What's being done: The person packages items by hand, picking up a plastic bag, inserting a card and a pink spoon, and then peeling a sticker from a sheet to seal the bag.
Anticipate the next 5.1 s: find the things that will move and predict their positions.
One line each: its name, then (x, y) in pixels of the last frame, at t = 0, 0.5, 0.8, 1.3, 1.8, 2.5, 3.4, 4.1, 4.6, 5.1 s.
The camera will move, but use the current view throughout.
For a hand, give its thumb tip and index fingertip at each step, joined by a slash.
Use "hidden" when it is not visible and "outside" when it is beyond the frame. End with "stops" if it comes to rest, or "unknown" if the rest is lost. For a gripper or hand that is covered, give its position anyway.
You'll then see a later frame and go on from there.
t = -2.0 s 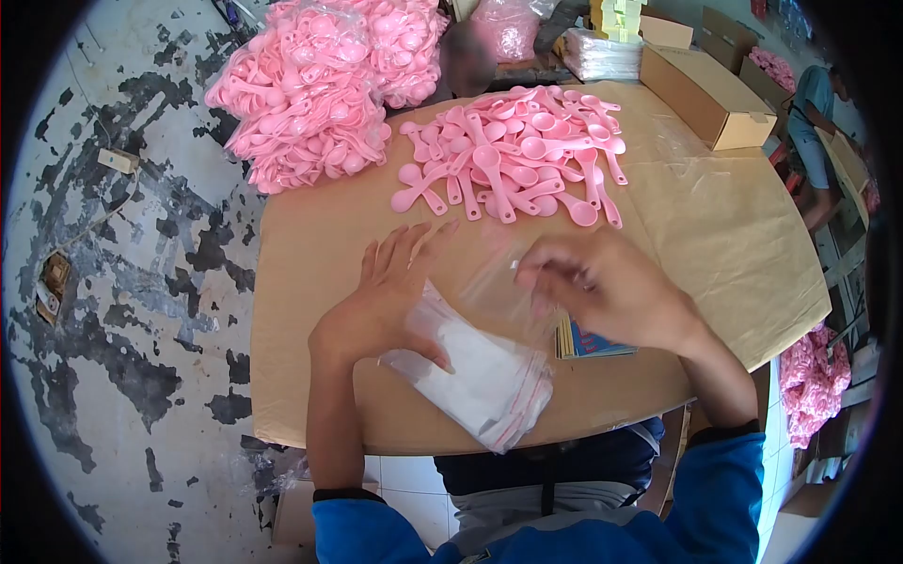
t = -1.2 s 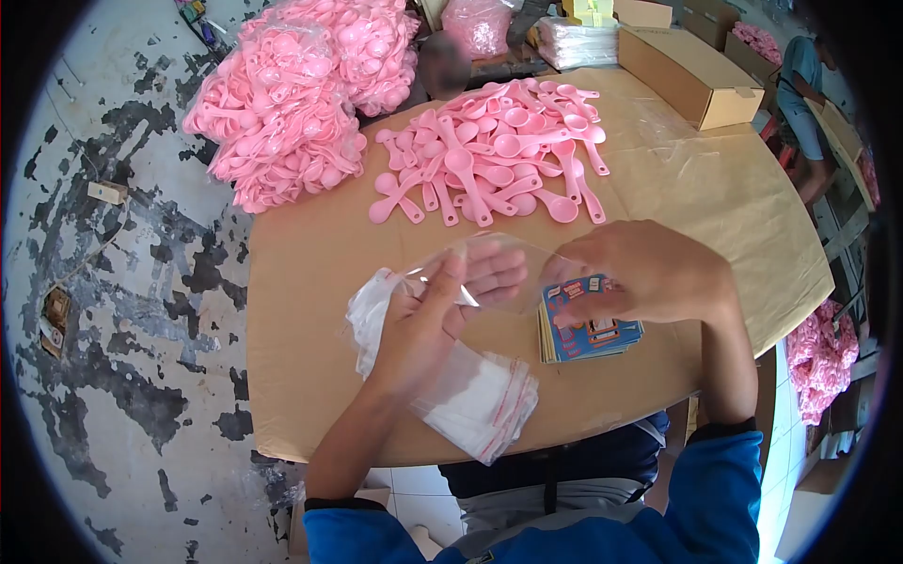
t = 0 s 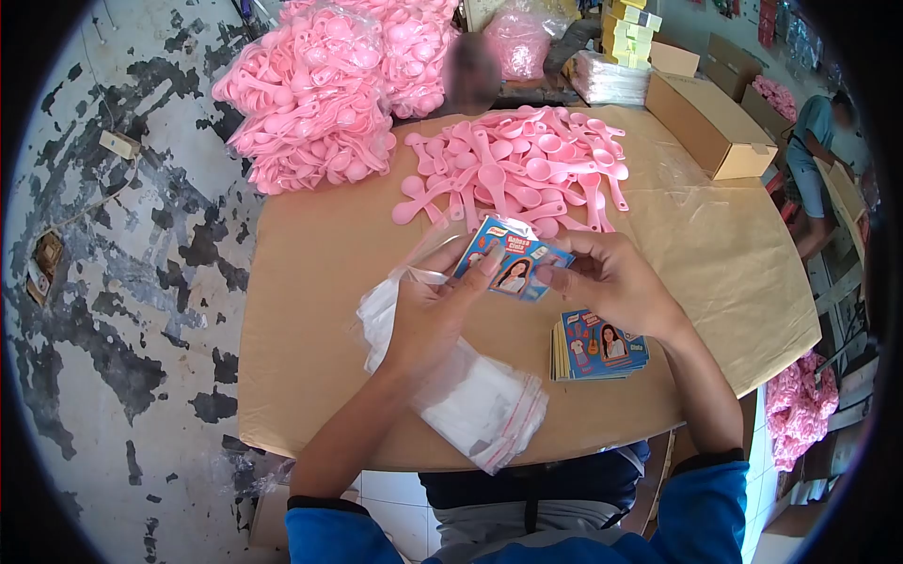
clear plastic bag: (466, 258) (479, 269) (492, 304) (442, 255) (457, 257) (542, 219) (508, 286) (493, 277) (510, 283) (510, 284)
blue printed card: (512, 261) (487, 269) (462, 300) (398, 261) (415, 260) (529, 239) (506, 314) (494, 299) (508, 304) (509, 297)
pink plastic spoon: (606, 223) (606, 223) (606, 223) (606, 226) (547, 267) (522, 225) (487, 287) (477, 266) (498, 266) (499, 266)
left hand: (494, 259)/(497, 234) (448, 238)/(471, 199) (532, 321)/(520, 243) (470, 255)/(434, 201) (476, 260)/(441, 198) (535, 297)/(496, 217) (469, 250)/(477, 225) (447, 229)/(459, 203) (487, 243)/(504, 235) (489, 248)/(503, 236)
right hand: (543, 275)/(530, 260) (519, 271)/(509, 268) (521, 307)/(513, 293) (612, 239)/(618, 223) (585, 275)/(568, 258) (546, 191)/(559, 197) (499, 239)/(489, 211) (776, 181)/(749, 168) (597, 227)/(584, 199) (530, 263)/(514, 247)

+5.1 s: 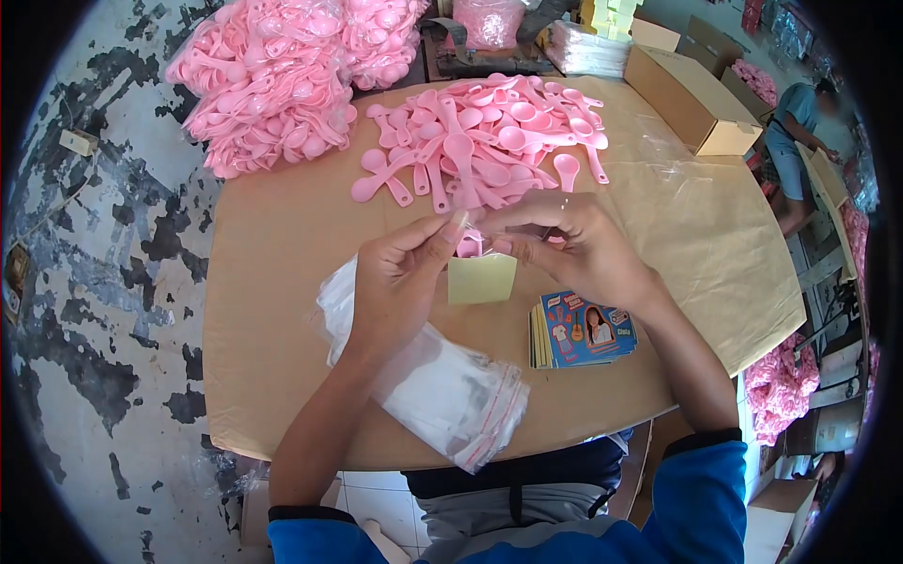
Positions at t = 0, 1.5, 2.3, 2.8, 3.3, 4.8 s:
clear plastic bag: (481, 262) (492, 269) (730, 408) hidden hidden hidden
blue printed card: (481, 278) (491, 287) (723, 410) hidden hidden hidden
clear plastic bag: hidden hidden (438, 396) (428, 392) (465, 344) (382, 208)
left hand: (457, 225)/(473, 211) (480, 284)/(449, 270) (461, 277)/(463, 259) (429, 301)/(423, 288) (442, 423)/(453, 393) (438, 229)/(442, 205)
right hand: (505, 242)/(486, 223) (554, 208)/(535, 199) (781, 335)/(783, 310) (472, 374)/(479, 346) (496, 322)/(495, 313) (672, 385)/(661, 391)

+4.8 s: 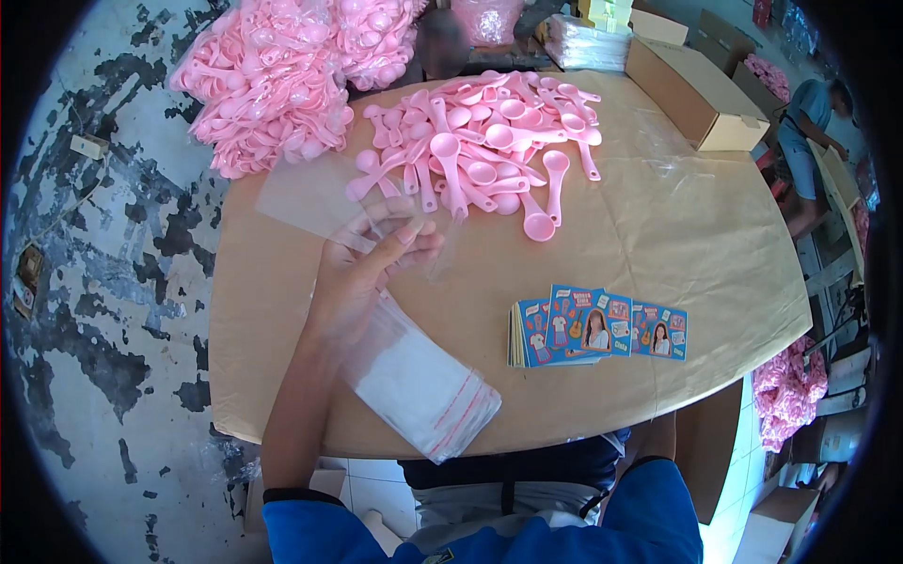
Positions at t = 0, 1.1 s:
right hand: (675, 387)/(663, 392) (694, 382)/(683, 389)

